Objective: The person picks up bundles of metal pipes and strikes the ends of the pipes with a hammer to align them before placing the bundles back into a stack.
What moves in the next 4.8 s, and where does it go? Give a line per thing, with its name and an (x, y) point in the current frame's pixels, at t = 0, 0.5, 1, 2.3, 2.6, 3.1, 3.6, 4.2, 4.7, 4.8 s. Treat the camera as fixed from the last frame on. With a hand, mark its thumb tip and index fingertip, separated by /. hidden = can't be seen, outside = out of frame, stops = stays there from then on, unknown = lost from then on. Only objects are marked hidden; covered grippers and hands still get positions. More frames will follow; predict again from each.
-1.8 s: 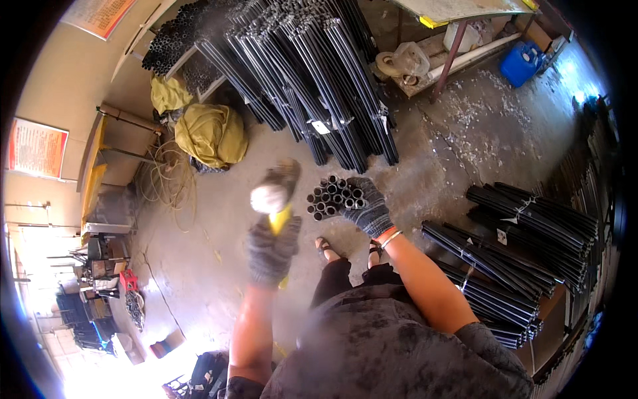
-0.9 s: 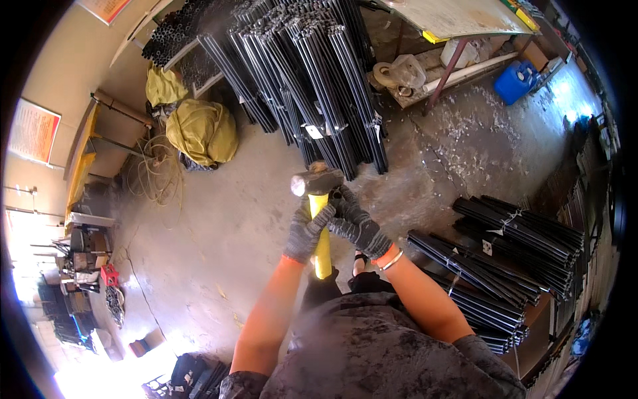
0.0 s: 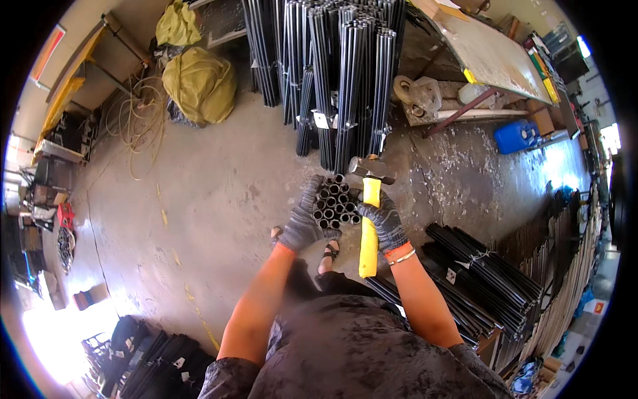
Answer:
yellow-handled hammer: (371, 198) (389, 169) (343, 161) (352, 153) (334, 181) (345, 153) (417, 162) (368, 197) (376, 207) (387, 184)
bundle of dark metal pipes: (336, 202) (332, 190) (328, 186) (322, 184) (321, 186) (327, 182) (332, 181) (324, 175) (325, 173) (317, 171)
left hand: (332, 228)/(329, 179) (338, 197)/(340, 184) (337, 193)/(336, 170) (327, 187)/(319, 172) (327, 186)/(319, 170) (328, 180)/(326, 169) (345, 195)/(324, 170) (303, 163)/(322, 157) (333, 175)/(332, 159) (328, 178)/(329, 161)
right hand: (360, 206)/(360, 192) (378, 182)/(384, 157) (329, 182)/(338, 145) (329, 194)/(332, 176) (329, 208)/(337, 194) (331, 199)/(336, 188) (374, 196)/(382, 187) (374, 207)/(379, 196) (368, 227)/(374, 214) (372, 213)/(377, 204)

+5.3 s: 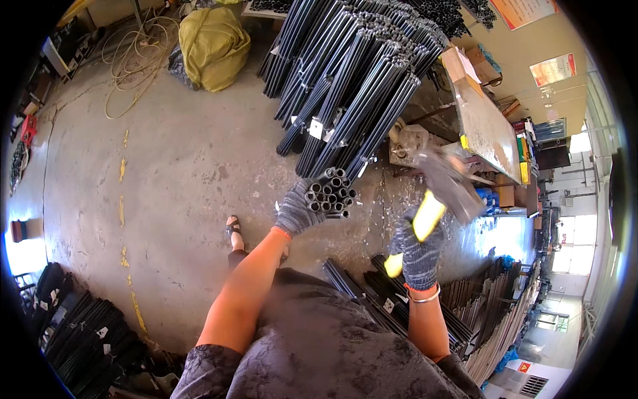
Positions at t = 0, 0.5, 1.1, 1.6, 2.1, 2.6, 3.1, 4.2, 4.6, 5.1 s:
yellow-handled hammer: (432, 211) (455, 221) (364, 228) (373, 227) (367, 199) (370, 188) (409, 225) (391, 217) (362, 201) (338, 120)
bundle of dark metal pipes: (329, 195) (326, 189) (321, 191) (326, 195) (328, 202) (327, 198) (329, 189) (315, 203) (323, 202) (307, 142)
left hand: (325, 197)/(341, 184) (326, 199)/(333, 191) (328, 200)/(332, 186) (334, 206)/(332, 190) (326, 213)/(322, 192) (328, 219)/(325, 199) (330, 209)/(323, 190) (311, 194)/(331, 185) (328, 188)/(335, 168) (298, 101)/(307, 77)
right hand: (394, 229)/(397, 224) (428, 233)/(434, 218) (368, 239)/(378, 222) (369, 240)/(380, 224) (365, 212)/(376, 206) (360, 203)/(373, 188) (391, 239)/(404, 225) (376, 219)/(378, 215) (350, 204)/(350, 196) (322, 127)/(326, 122)

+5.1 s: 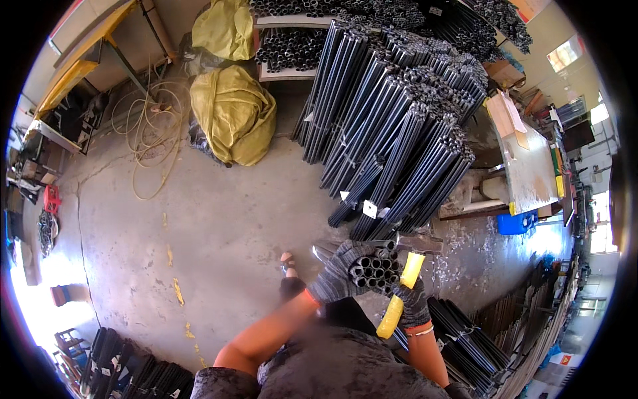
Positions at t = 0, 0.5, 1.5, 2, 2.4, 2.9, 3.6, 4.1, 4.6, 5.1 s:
yellow-handled hammer: (409, 276) (410, 187) (379, 274) (360, 294) (345, 308) (383, 342) (395, 335) (406, 331) hidden hidden
bundle of dark metal pipes: (373, 269) (356, 202) (327, 76) (314, 92) stops
bundle of dark metal pipes: (437, 195) (437, 195) (437, 195) (437, 195) (437, 195) (432, 184) (443, 213) (427, 259) (416, 283) (430, 290)
left hand: (374, 282)/(380, 251) (379, 192)/(375, 153) (359, 82)/(356, 54) (362, 109)/(370, 89) (406, 165)/(419, 143) (461, 169)/(464, 143) (479, 217)/(488, 194) (464, 271)/(475, 259) (441, 301)/(449, 295) (454, 312)/(464, 301)
right hand: (395, 287)/(397, 277) (390, 200)/(397, 185) (367, 273)/(366, 276) (314, 322)/(313, 325) (335, 313)/(334, 315) (375, 340)/(374, 343) (388, 339)/(388, 343) (400, 330)/(400, 334) (416, 370)/(415, 375) (455, 389)/(453, 393)

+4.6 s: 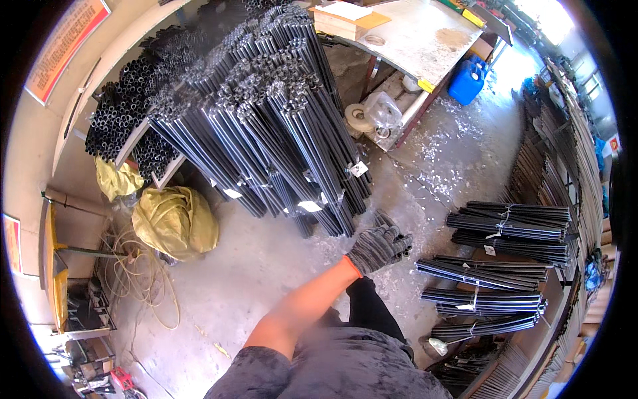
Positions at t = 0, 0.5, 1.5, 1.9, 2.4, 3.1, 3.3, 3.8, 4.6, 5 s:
yellow-handled hammer: hidden hidden (434, 264) (459, 277) (433, 259) (514, 241) (436, 249) (461, 228) (435, 238) (424, 248)
bundle of dark metal pipes: (391, 239) (414, 233) (365, 237) (377, 252) (389, 240) (396, 238) (397, 237) (400, 237) stops
left hand: (402, 253)/(409, 240) (435, 248)/(437, 228) (385, 259)/(381, 231) (373, 255)/(379, 245) (394, 255)/(397, 235) (400, 254)/(408, 243) (401, 255)/(412, 245) (402, 257)/(415, 243) (410, 253)/(419, 243) (406, 247)/(413, 238)
right hand: (455, 317)/(459, 322) (517, 302)/(520, 307) (424, 276)/(430, 273) (435, 286)/(447, 272) (419, 280)/(426, 268) (471, 253)/(483, 240) (426, 268)/(442, 250) (436, 255)/(451, 239) (420, 263)/(428, 257) (412, 270)/(418, 263)

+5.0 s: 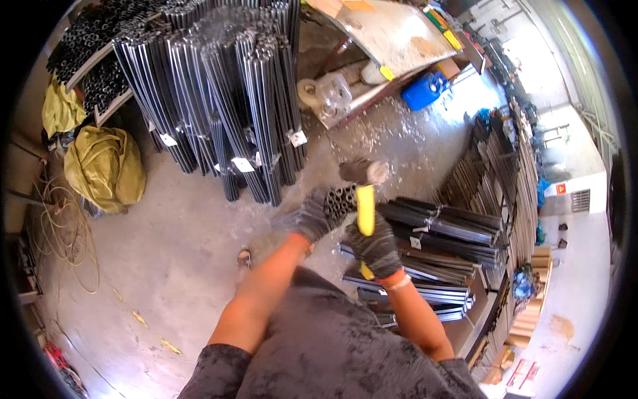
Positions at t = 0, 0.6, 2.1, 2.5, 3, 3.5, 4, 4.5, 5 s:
yellow-handled hammer: (366, 204) (450, 186) (525, 277) (458, 220) (477, 245) (450, 253) (370, 246) (370, 227) (411, 208)
bundle of dark metal pipes: (336, 203) (335, 197) (337, 208) (338, 209) (339, 208) (346, 214) (342, 218) (342, 218) (340, 210)
left hand: (343, 208)/(350, 201) (342, 207)/(349, 194) (341, 218)/(342, 208) (345, 223)/(350, 213) (333, 215)/(347, 209) (344, 220)/(351, 210) (347, 224)/(351, 211) (344, 218)/(353, 205) (338, 220)/(336, 205)
right hand: (352, 226)/(357, 220) (403, 212)/(411, 203) (502, 250)/(503, 243) (426, 231)/(431, 222) (431, 245)/(443, 230) (394, 250)/(404, 239) (354, 258)/(363, 251) (350, 245)/(362, 232) (382, 229)/(389, 227)

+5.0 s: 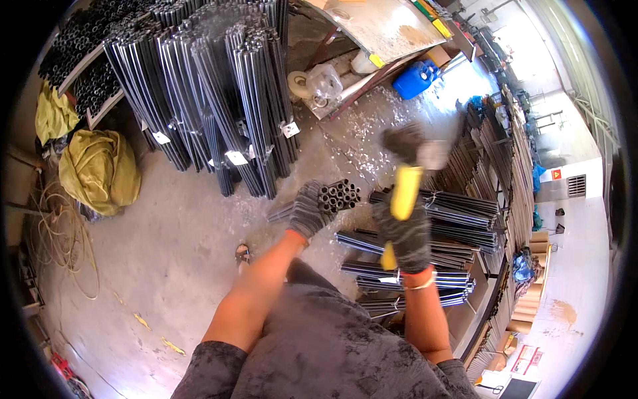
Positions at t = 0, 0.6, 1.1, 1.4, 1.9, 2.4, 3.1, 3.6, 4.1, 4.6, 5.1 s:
yellow-handled hammer: (407, 187) (440, 209) (373, 214) (440, 188) (421, 203) (360, 200) (461, 195) (426, 230) (366, 230) (420, 201) (358, 207)
bundle of dark metal pipes: (336, 197) (326, 190) (323, 190) (317, 191) (322, 192) (324, 190) (318, 191) (328, 190) stops
left hand: (335, 206)/(332, 191) (314, 188)/(323, 177) (317, 191)/(327, 181) (297, 182)/(316, 175) (306, 185)/(316, 178) (314, 186)/(322, 180) (301, 185)/(307, 181) (326, 198)/(317, 184) (319, 188)/(318, 183) (324, 188)/(325, 183) (317, 184)/(322, 186)
right hand: (379, 209)/(386, 207) (402, 213)/(409, 208) (363, 225)/(371, 220) (394, 201)/(399, 199) (393, 206)/(398, 201) (351, 223)/(357, 216) (394, 202)/(397, 195) (375, 237)/(381, 229) (356, 252)/(359, 241) (386, 197)/(402, 184) (345, 217)/(354, 201)

